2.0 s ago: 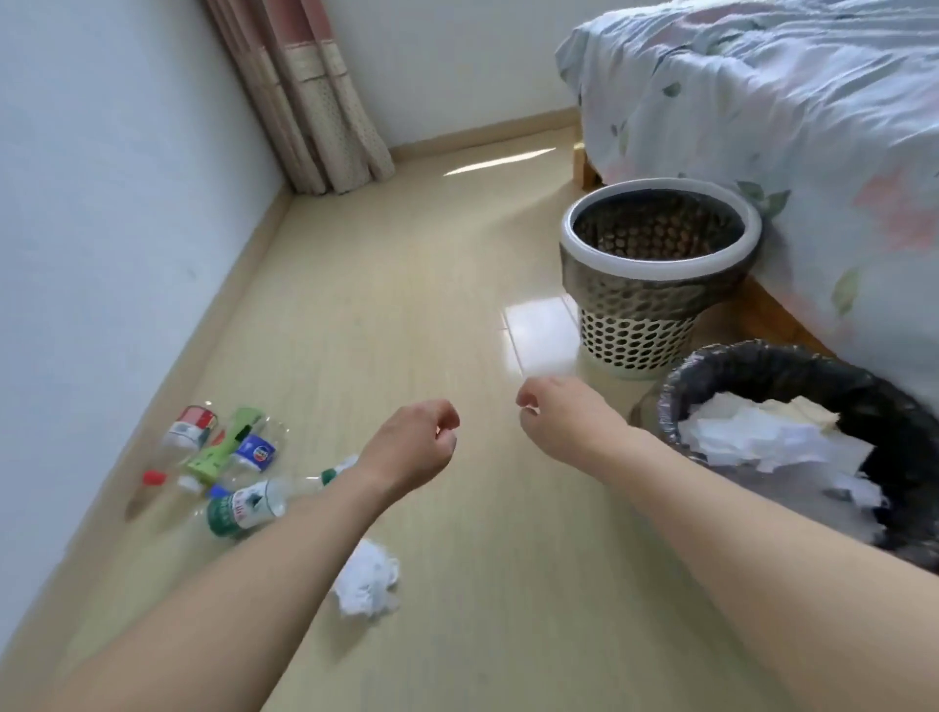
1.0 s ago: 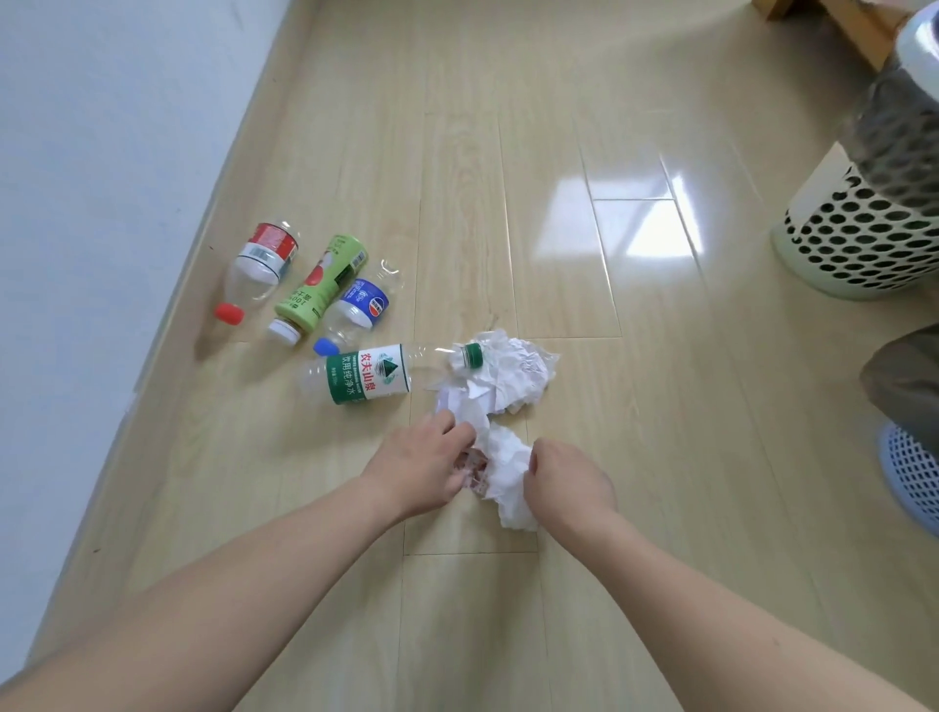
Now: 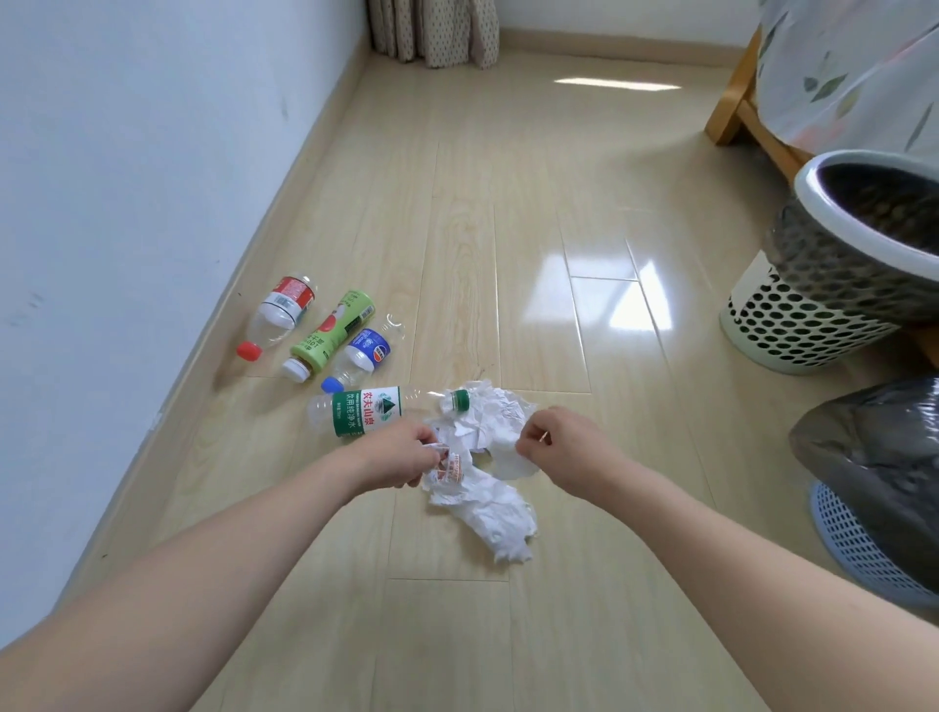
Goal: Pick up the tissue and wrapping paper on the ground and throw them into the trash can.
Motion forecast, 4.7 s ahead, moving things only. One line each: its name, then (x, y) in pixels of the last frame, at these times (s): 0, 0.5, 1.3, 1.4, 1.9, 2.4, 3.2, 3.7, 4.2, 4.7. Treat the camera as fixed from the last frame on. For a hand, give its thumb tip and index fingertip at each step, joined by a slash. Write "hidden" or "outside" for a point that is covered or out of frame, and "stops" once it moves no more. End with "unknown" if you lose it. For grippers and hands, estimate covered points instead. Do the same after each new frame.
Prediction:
red-printed wrapper: (446, 465) (836, 367) outside stops
white tissue sheet: (508, 448) outside outside outside outside outside outside outside hidden hidden
white tissue piece: hidden hidden hidden hidden hidden (454, 437) (568, 384) outside outside hidden
small white tissue piece: hidden hidden hidden hidden hidden (501, 412) (676, 378) outside hidden hidden
left hand: (440, 451)/(437, 465) (799, 371)/(817, 368) (770, 338)/(769, 340) (672, 347)/(669, 349) (440, 451)/(439, 451) (454, 443)/(451, 454) (576, 393)/(571, 391) outside outside (566, 407)/(573, 410)
right hand: (522, 437)/(525, 449) outside (876, 341)/(844, 320) (760, 351)/(732, 331) (530, 436)/(525, 425) (502, 420)/(500, 431) (678, 370)/(702, 389) outside outside (654, 412)/(629, 410)

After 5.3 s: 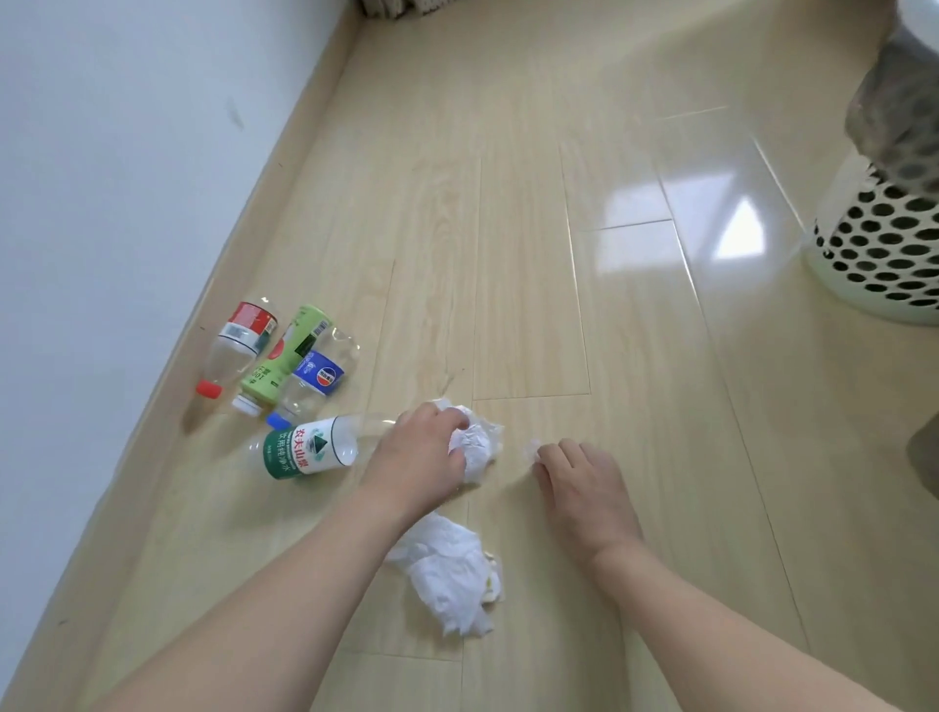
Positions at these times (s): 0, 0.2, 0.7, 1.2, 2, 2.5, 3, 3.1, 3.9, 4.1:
small twisted tissue scrap: (534, 452) (551, 429) (557, 438) (699, 410) hidden hidden hidden hidden hidden hidden
large crumpled white tissue: (472, 440) (476, 465) (478, 409) (494, 437) hidden outside hidden hidden hidden hidden
pale lavender paper scrap: hidden hidden (539, 409) (562, 418) (567, 416) (570, 415) (570, 415) (570, 415) (559, 427) (582, 436)
small white tissue scrap: hidden hidden hidden hidden hidden (542, 444) (542, 444) (542, 444) (522, 455) (515, 457)
left hand: (456, 442)/(466, 416) (495, 421)/(507, 411) (444, 374)/(456, 375) (451, 396)/(457, 391) outside outside outside (696, 337)/(710, 317) (515, 446)/(512, 447) (509, 439)/(512, 452)
right hand: (547, 464)/(547, 476) (563, 437)/(557, 449) (560, 446)/(571, 471) (690, 406)/(691, 432) outside outside outside (936, 364)/(872, 307) (582, 414)/(585, 423) (607, 427)/(603, 435)

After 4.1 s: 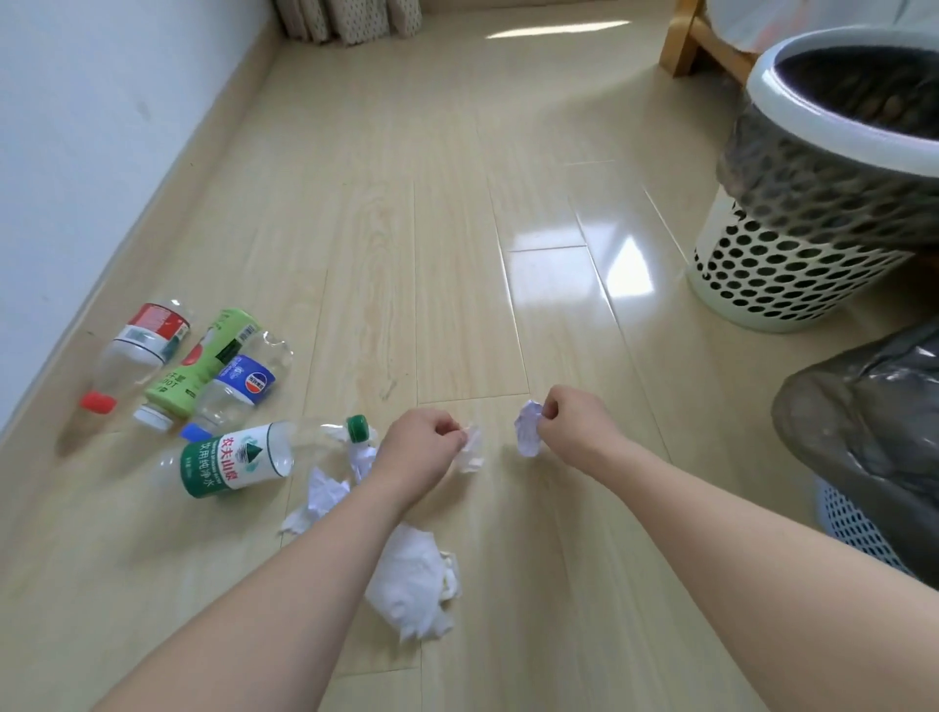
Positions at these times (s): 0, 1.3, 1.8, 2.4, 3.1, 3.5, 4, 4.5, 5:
pale lavender paper scrap: (530, 427) outside hidden hidden hidden hidden hidden hidden hidden
small white tissue scrap: (469, 449) hidden (550, 466) (510, 479) (877, 393) hidden hidden hidden hidden
yellow and white wrapper: (393, 463) (393, 463) (393, 463) (483, 435) (676, 375) hidden hidden hidden hidden
folded lavender paper scrap: hidden hidden hidden hidden hidden (393, 470) (393, 470) (400, 461) (474, 362)
tiny lavender paper scrap: hidden hidden hidden hidden (428, 516) (428, 516) (428, 516) (417, 506) (572, 406)
left hand: (461, 433)/(464, 446) outside (388, 426)/(407, 425) (390, 506)/(411, 487) (678, 365)/(686, 353) outside (351, 430)/(366, 431) (385, 458)/(381, 470) (468, 366)/(474, 378)
right hand: (551, 418)/(549, 424) outside (578, 470)/(578, 479) (523, 474)/(521, 482) (878, 389)/(865, 406) outside (493, 453)/(478, 436) (416, 494)/(430, 499) (564, 389)/(592, 422)

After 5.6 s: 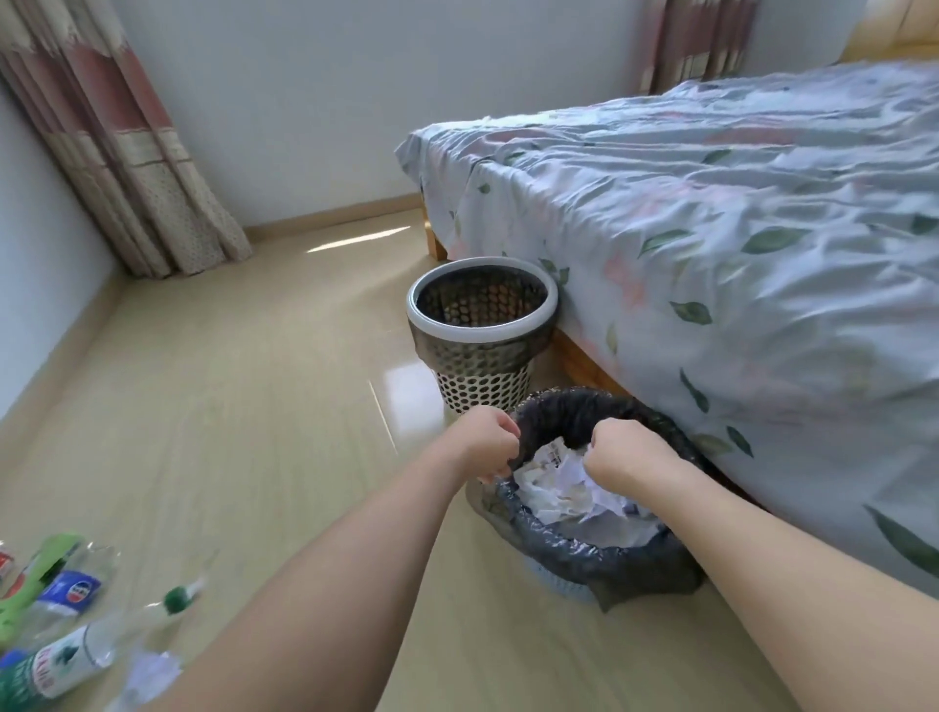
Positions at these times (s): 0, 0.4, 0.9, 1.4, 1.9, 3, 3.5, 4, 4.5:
long white tissue: (147, 680) (147, 680) (147, 680) (147, 680) outside (480, 403) (576, 477) stops
thin white paper strip: (197, 587) (197, 587) (197, 587) (209, 596) (237, 583) (595, 434) hidden hidden hidden
left hand: (507, 448)/(525, 446) (223, 497)/(248, 493) (63, 710)/(89, 702) (95, 695)/(96, 685) (149, 669)/(161, 673) (484, 384)/(496, 372) (519, 420)/(549, 410) (158, 620)/(179, 612) outside
right hand: (600, 450)/(598, 461) (364, 452)/(359, 445) (199, 584)/(180, 568) (232, 577)/(233, 587) (264, 568)/(261, 583) (619, 427)/(618, 440) (600, 402)/(595, 401) (285, 554)/(276, 547) (271, 644)/(281, 647)

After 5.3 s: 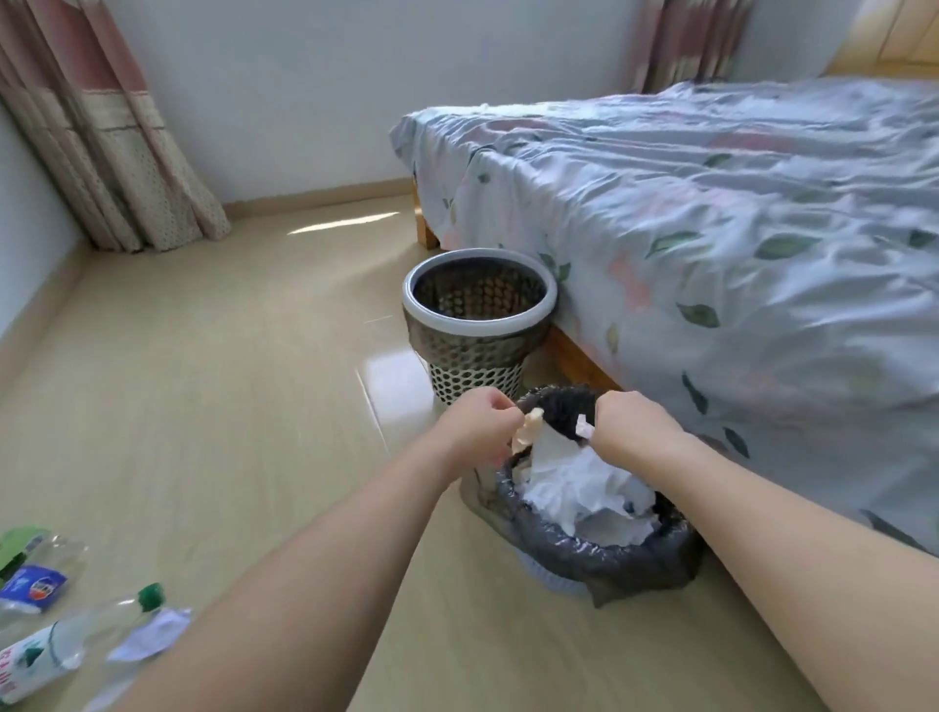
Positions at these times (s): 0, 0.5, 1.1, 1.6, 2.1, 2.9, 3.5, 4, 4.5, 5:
square yellow and white wrapper: (527, 430) (543, 482) hidden hidden hidden hidden hidden hidden hidden hidden
flat white tissue scrap: hidden (249, 704) (249, 704) (249, 704) (249, 704) (249, 704) (244, 701) (240, 699) (407, 571) (578, 439)
green wrapper: (191, 654) (191, 654) (191, 654) (174, 683) outside (309, 484) (538, 506) stops
torn white tissue scrap: (103, 711) (103, 711) (103, 711) (103, 711) (103, 711) hidden hidden outside (127, 690) (507, 426)
left hand: (514, 412)/(519, 422) (169, 536)/(191, 534) (159, 648)/(152, 655) (148, 686)/(139, 698) outside (299, 490)/(295, 483) (423, 438)/(440, 441) outside (131, 686)/(125, 706) (509, 423)/(507, 435)
right hand: (596, 421)/(602, 427) (325, 478)/(323, 474) (187, 636)/(203, 633) (198, 640)/(203, 632) (186, 645)/(188, 648) (392, 460)/(395, 461) (538, 430)/(531, 431) (222, 694)/(232, 667) (238, 660)/(246, 670) (584, 431)/(585, 435)

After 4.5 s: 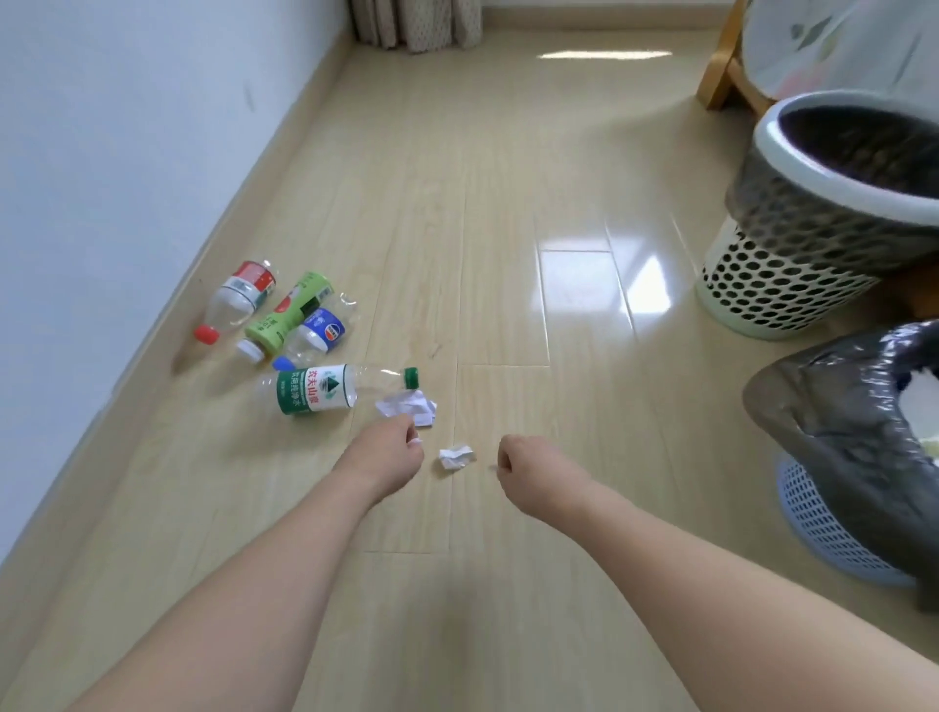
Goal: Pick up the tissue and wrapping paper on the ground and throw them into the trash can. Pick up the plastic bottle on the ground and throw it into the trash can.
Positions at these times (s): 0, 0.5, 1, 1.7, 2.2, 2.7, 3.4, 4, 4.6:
flat white tissue scrap: (685, 458) outside hidden hidden hidden hidden hidden hidden hidden
torn white tissue scrap: (415, 440) outside hidden hidden hidden hidden hidden hidden hidden
crumpled lavender paper: (409, 408) (409, 408) (408, 413) (406, 420) (692, 227) outside hidden hidden hidden
small crumpled white paper: (456, 458) hidden hidden (456, 461) (737, 316) hidden hidden hidden hidden
green-label clear water bottle: (333, 388) (333, 388) (333, 388) (333, 388) (333, 388) (333, 388) (333, 388) (342, 387) (327, 365)
blue-label Pepsi bottle: (320, 330) (320, 330) (320, 330) (320, 330) (320, 330) (320, 330) (320, 330) (341, 317) (350, 327)
left hand: (412, 439)/(409, 452) outside (670, 295)/(682, 304) (412, 426)/(415, 417) (698, 218)/(664, 241) outside (296, 305)/(304, 300) (331, 327)/(317, 302) (345, 338)/(329, 319)
right hand: (503, 461)/(512, 473) outside (848, 326)/(822, 318) (457, 452)/(465, 458) (747, 302)/(755, 319) outside (450, 332)/(432, 302) (376, 397)/(381, 362) (371, 368)/(387, 346)

